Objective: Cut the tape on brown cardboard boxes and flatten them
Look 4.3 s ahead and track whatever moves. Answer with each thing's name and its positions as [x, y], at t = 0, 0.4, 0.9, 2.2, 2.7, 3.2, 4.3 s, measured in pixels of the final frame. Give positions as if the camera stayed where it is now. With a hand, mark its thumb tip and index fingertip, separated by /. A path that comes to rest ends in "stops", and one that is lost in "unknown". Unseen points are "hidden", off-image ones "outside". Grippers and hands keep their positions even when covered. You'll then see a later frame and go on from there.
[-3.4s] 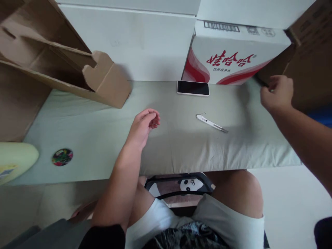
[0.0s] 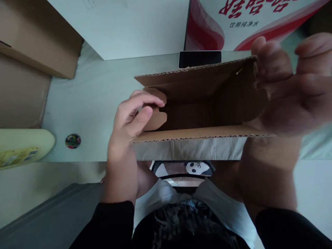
brown cardboard box with clear tape: [197, 107] [192, 103] [189, 102] [165, 73] [186, 68] [187, 94] [184, 95]
white utility knife: [212, 109] [212, 109] [212, 109] [212, 109] hidden hidden [223, 86]
left hand: [153, 109]/[167, 106] [142, 113]/[153, 85] [157, 112]/[136, 72] unknown

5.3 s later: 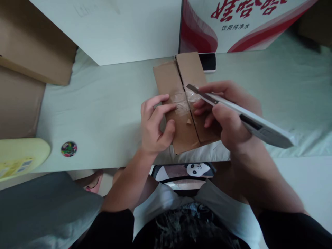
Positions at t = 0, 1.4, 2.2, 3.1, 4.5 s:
white utility knife: hidden [233, 126] [239, 128] [245, 134] [289, 113]

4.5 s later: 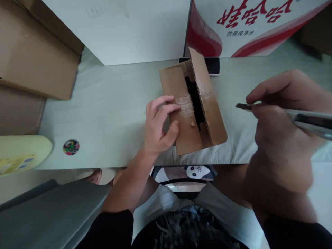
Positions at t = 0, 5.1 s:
brown cardboard box with clear tape: [193, 105] [180, 55]
left hand: [178, 123]/[180, 110] [146, 102]/[144, 108]
right hand: [253, 117]/[241, 110] [205, 104]/[236, 71]

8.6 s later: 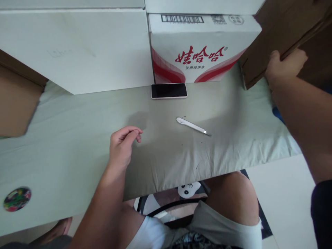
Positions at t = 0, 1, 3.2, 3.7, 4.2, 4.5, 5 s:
brown cardboard box with clear tape: [285, 42] [270, 48] hidden hidden [245, 78] stops
brown cardboard box with notched flaps: [18, 100] [18, 100] outside [32, 101] [67, 108] [50, 120] hidden
left hand: [138, 131]/[140, 133] [137, 132]/[140, 134] outside outside outside/[1, 56] [77, 135]/[75, 141] [155, 164]/[155, 169]
right hand: [270, 51]/[276, 55] [230, 93]/[238, 84] [157, 157]/[156, 157] [158, 156]/[156, 155] [158, 156]/[156, 154] [157, 156]/[154, 155] [196, 144]/[194, 134]

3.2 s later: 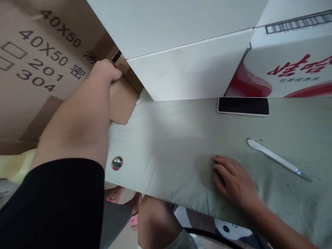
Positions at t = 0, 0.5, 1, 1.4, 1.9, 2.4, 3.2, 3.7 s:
brown cardboard box with notched flaps: [123, 93] [139, 102] [163, 111] [194, 131] hidden [305, 219] [315, 217] [278, 187]
left hand: [117, 73]/[111, 65] [120, 67]/[114, 75] [143, 71]/[140, 75] [171, 135]/[165, 137] [245, 191]/[240, 194] unknown
right hand: [215, 171]/[213, 170] [216, 170]/[213, 168] [215, 170]/[211, 166] [214, 170]/[210, 167] [311, 189]/[302, 172] [331, 213]/[306, 189] [282, 178]/[272, 149] outside

